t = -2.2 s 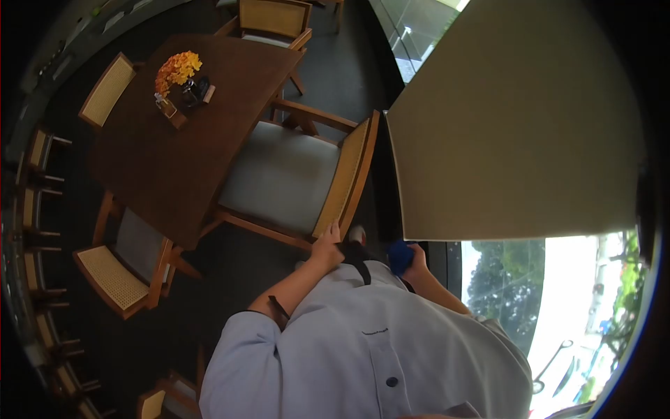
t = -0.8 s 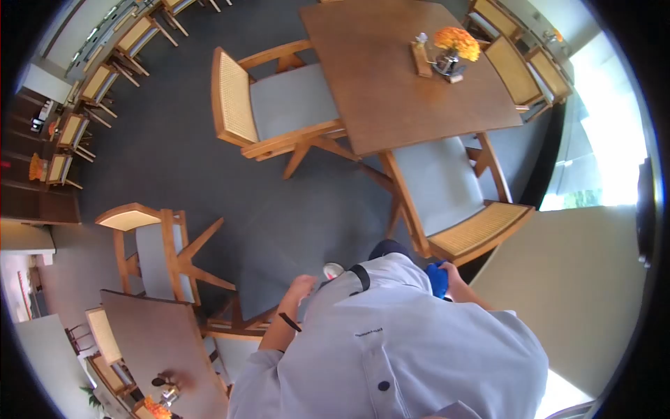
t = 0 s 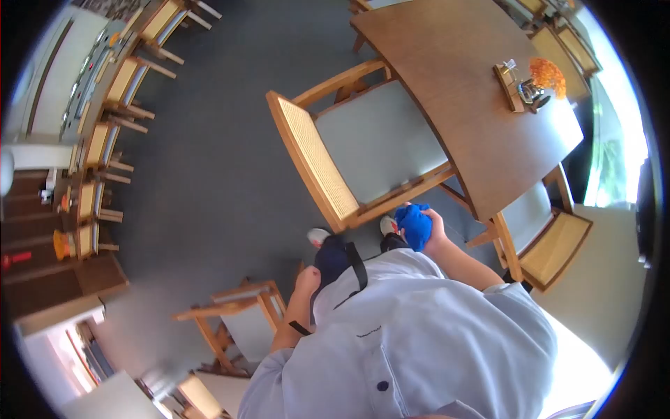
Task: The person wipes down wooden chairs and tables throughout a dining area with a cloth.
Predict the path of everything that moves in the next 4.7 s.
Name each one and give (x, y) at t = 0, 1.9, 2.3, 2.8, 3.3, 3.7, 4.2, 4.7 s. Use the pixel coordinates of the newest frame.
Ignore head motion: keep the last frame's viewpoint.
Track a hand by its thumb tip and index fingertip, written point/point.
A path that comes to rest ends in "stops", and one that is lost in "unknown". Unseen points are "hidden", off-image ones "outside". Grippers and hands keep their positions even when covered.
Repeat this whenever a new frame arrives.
blue cleaning cloth: (414, 225) outside outside outside outside outside outside (562, 20)
left hand: (319, 274)/(319, 272) (221, 18)/(222, 19) outside outside outside outside outside (549, 20)/(549, 22)
right hand: (422, 210)/(408, 204) outside outside outside outside outside outside (566, 24)/(566, 27)

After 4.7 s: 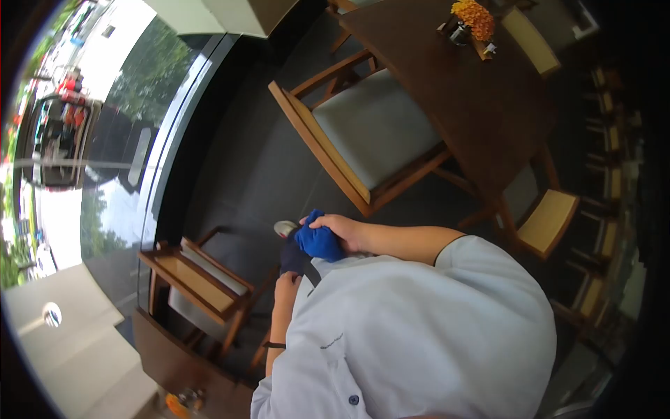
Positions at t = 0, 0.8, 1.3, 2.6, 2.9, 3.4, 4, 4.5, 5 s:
blue cleaning cloth: (317, 239) (226, 93) (239, 25) outside outside (376, 29) outside outside outside
left hand: (300, 278)/(297, 276) (209, 133)/(211, 136) (232, 24)/(240, 25) outside outside (376, 32)/(380, 34) outside outside outside
right hand: (311, 225)/(301, 225) (232, 81)/(228, 83) (247, 20)/(250, 20) outside outside outside outside outside outside

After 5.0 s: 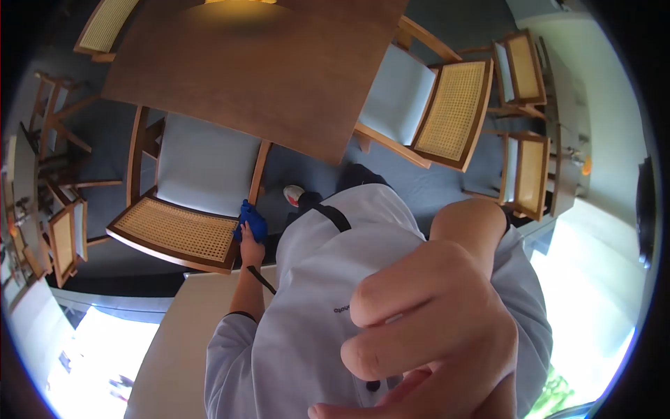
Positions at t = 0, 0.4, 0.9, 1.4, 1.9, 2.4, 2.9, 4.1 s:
blue cleaning cloth: (251, 222) (337, 191) (392, 115) (375, 117) (360, 120) (404, 146) (374, 134) (421, 162)
left hand: (258, 244)/(245, 221) (334, 207)/(330, 178) (378, 134)/(387, 113) (352, 131)/(348, 115) (376, 139)/(361, 120) (410, 166)/(412, 150) (383, 147)/(382, 136) (422, 178)/(421, 160)
right hand: (343, 393)/outside (534, 205)/(544, 206) (406, 135)/(405, 116) (359, 132)/(356, 109) (374, 140)/(372, 120) (418, 165)/(418, 148) (388, 149)/(390, 133) (454, 200)/(453, 187)

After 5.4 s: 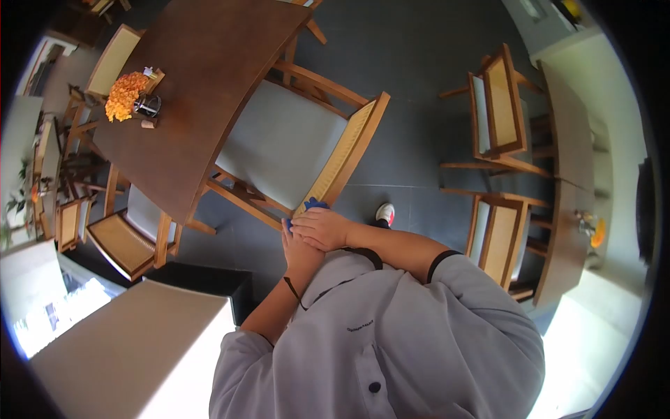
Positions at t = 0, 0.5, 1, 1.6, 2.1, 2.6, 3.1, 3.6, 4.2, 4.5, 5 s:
blue cleaning cloth: (308, 211) (331, 173) (363, 113) (388, 105) (367, 133) (343, 166) (318, 201) (390, 78) (414, 22) outside outside
left hand: (321, 235)/(309, 215) (345, 193)/(326, 176) (373, 148)/(362, 124) (390, 115)/(371, 94) (384, 117)/(366, 103) (349, 179)/(334, 171) (341, 196)/(317, 188) (398, 87)/(386, 75) (421, 26)/(404, 13) outside outside
right hand: (306, 240)/(294, 228) (338, 198)/(325, 185) (368, 140)/(355, 125) (385, 99)/(369, 90) (375, 112)/(355, 103) (343, 181)/(318, 179) (338, 199)/(312, 199) (402, 80)/(384, 69) (412, 17)/(407, 21) outside/(395, 3) outside

